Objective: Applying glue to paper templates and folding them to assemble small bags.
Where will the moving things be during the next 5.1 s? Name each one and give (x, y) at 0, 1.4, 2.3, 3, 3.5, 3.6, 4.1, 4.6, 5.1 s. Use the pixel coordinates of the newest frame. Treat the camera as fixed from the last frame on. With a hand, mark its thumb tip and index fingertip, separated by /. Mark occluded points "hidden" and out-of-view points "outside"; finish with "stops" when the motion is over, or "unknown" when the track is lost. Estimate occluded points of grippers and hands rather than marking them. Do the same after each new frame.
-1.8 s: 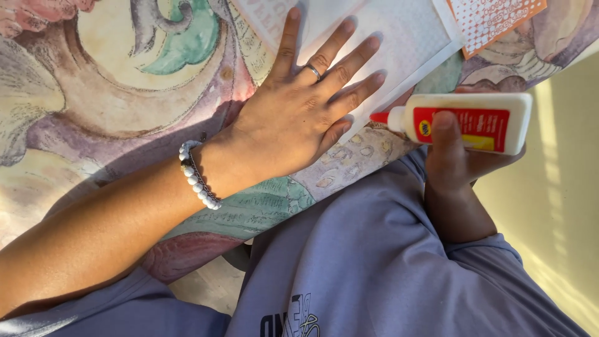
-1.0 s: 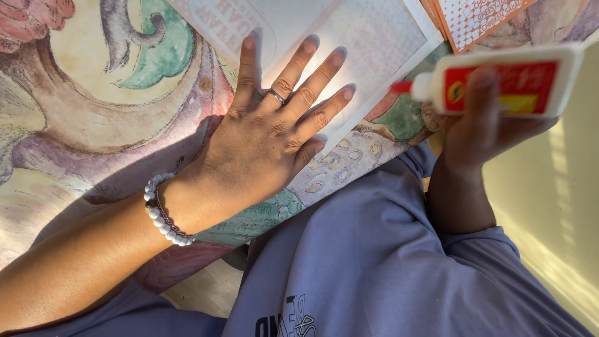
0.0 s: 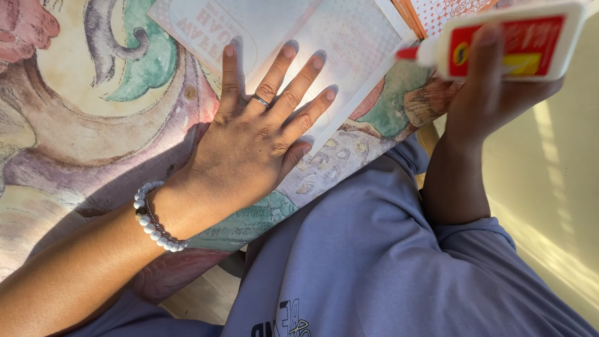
white glue bottle with red nozzle: (502, 45) (435, 101) (427, 97) stops
orange and white paper bag template: (290, 47) (276, 49) (256, 51) (260, 48) (264, 98) (256, 109) (336, 135) (333, 120) (343, 121)
left hand: (314, 142)/(338, 86) (280, 161)/(303, 123) (285, 154)/(307, 113) (291, 157)/(302, 114) outside/(217, 24) outside/(302, 40) (296, 66)/(315, 56) (294, 80)/(294, 60) (294, 91)/(292, 75)
right hand: (495, 31)/(544, 40) (401, 106)/(419, 99) unknown

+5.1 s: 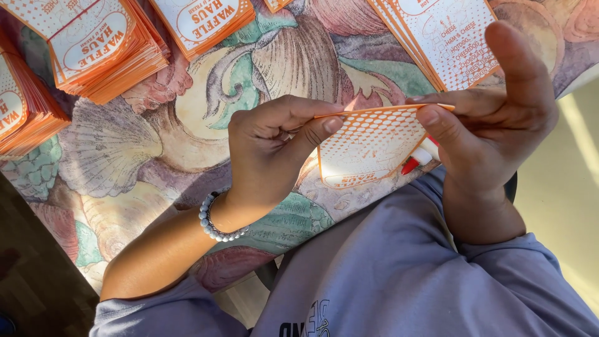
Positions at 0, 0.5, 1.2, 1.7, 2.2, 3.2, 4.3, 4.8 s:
orange and white paper bag template: (370, 142) (355, 143) (356, 139) (373, 108) (373, 107) (350, 100) (331, 107) (326, 106)
left hand: (336, 120)/(335, 109) (323, 113)/(321, 109) (344, 119)/(341, 107) (311, 86)/(309, 79) (311, 86)/(309, 79) (301, 125)/(299, 80) (307, 168)/(303, 116) (306, 166)/(303, 117)
right hand: (423, 107)/(496, 35) (361, 111)/(367, 53) (383, 138)/(376, 53) (424, 83)/(491, 4) (437, 65)/outside (370, 40)/(372, 33) (369, 64)/(347, 63) (362, 79)/(332, 73)

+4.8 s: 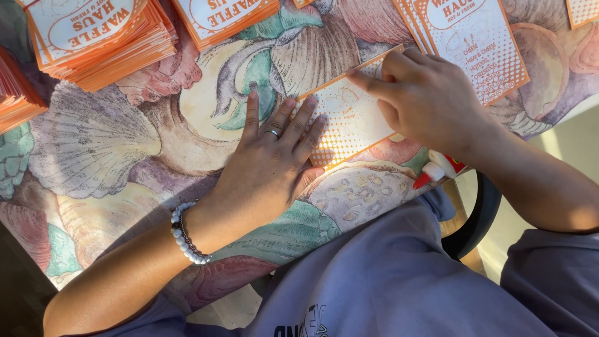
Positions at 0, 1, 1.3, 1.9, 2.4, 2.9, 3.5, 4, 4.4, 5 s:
orange and white paper bag template: (351, 112) (338, 161) (350, 157) outside outside outside outside outside outside hidden
orange and white paper bag template: (471, 45) (471, 45) (471, 45) (471, 45) (489, 22) (487, 25) (516, 9) (507, 25) (496, 30) (503, 17)
loose stack of orange paper templates: (421, 33) (421, 33) (421, 33) (421, 33) (421, 33) (468, 56) (468, 22) (466, 39) (466, 39) hidden
left hand: (323, 173)/(324, 121) (304, 207)/(333, 143) (316, 204)/(317, 111) (414, 90)/(449, 24) (438, 36)/outside (412, 50)/outside outside outside outside (428, 34)/(416, 34)
right hand: (383, 85)/(354, 76) (340, 194)/(353, 134) (358, 157)/(371, 135) (532, 31)/(553, 34) (484, 56)/(532, 12) (503, 42)/(519, 39) (530, 12)/(554, 45) (517, 13)/(541, 18) (516, 24)/(550, 11) outside

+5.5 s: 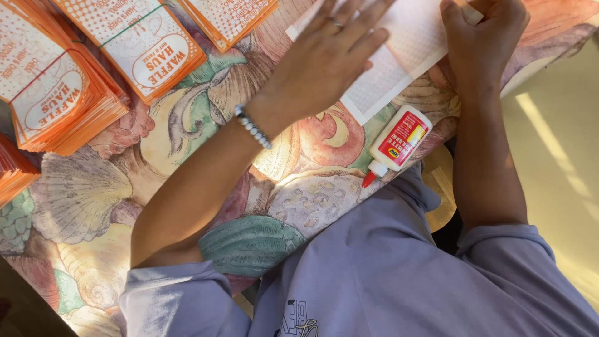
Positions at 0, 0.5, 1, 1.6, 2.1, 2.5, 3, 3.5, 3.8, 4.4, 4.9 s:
white glue bottle with red nozzle: (401, 140) (395, 135) (428, 125) (470, 111) (429, 102) (431, 104) (447, 94) (456, 90) (436, 106) (472, 75) (476, 70)
orange and white paper bag template: (388, 47) (377, 61) stops
left hand: (367, 58)/(383, 38) (379, 87)/(398, 54) (360, 116)/(392, 75) (354, 121)/(390, 80) stops
right hand: outside/(481, 29) (388, 133)/(420, 80) unknown

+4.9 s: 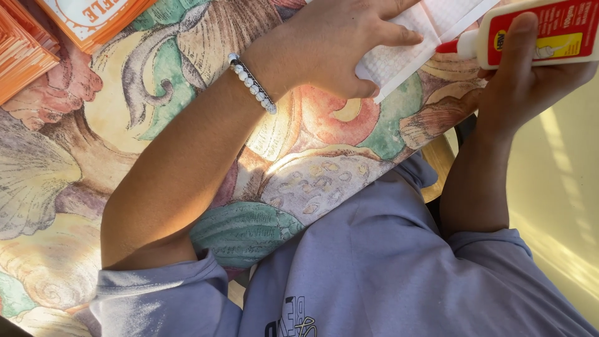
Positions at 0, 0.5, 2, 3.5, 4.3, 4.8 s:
white glue bottle with red nozzle: (537, 34) (518, 52) (577, 57) (453, 114) (447, 116) (494, 88)
orange and white paper bag template: (414, 19) (414, 19) (368, 36) (372, 52) stops
left hand: (370, 91)/(417, 37) (373, 92)/(417, 36) (390, 92)/(415, 46) (361, 118)/(380, 64) stops
right hand: (521, 23)/(557, 31) (502, 44)/(547, 45) outside/(580, 49) (436, 104)/(456, 94) (432, 108)/(454, 94) (477, 78)/(508, 78)

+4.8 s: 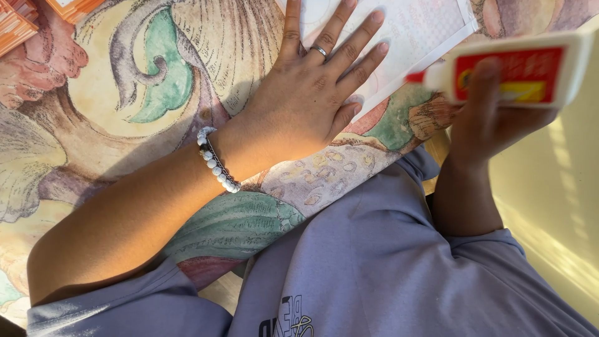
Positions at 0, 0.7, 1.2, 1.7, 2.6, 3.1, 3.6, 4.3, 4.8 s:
white glue bottle with red nozzle: (509, 73) (534, 53) (533, 57) (572, 27) outside outside stops
orange and white paper bag template: (384, 28) (384, 28) (384, 28) (384, 28) (377, 39) (392, 54) (395, 69) (387, 162) (434, 77)
left hand: (363, 101)/(388, 45) (365, 101)/(390, 44) (366, 102)/(389, 44) (366, 103)/(391, 42) (356, 114)/(382, 80) (332, 113)/(379, 110) (344, 126)/(369, 121) (400, 61)/(416, 96) (393, 62)/(400, 56)
right hand: (492, 61)/(526, 62) (524, 40)/(572, 38) (522, 47)/(570, 53) (591, 4)/(570, 33) unknown

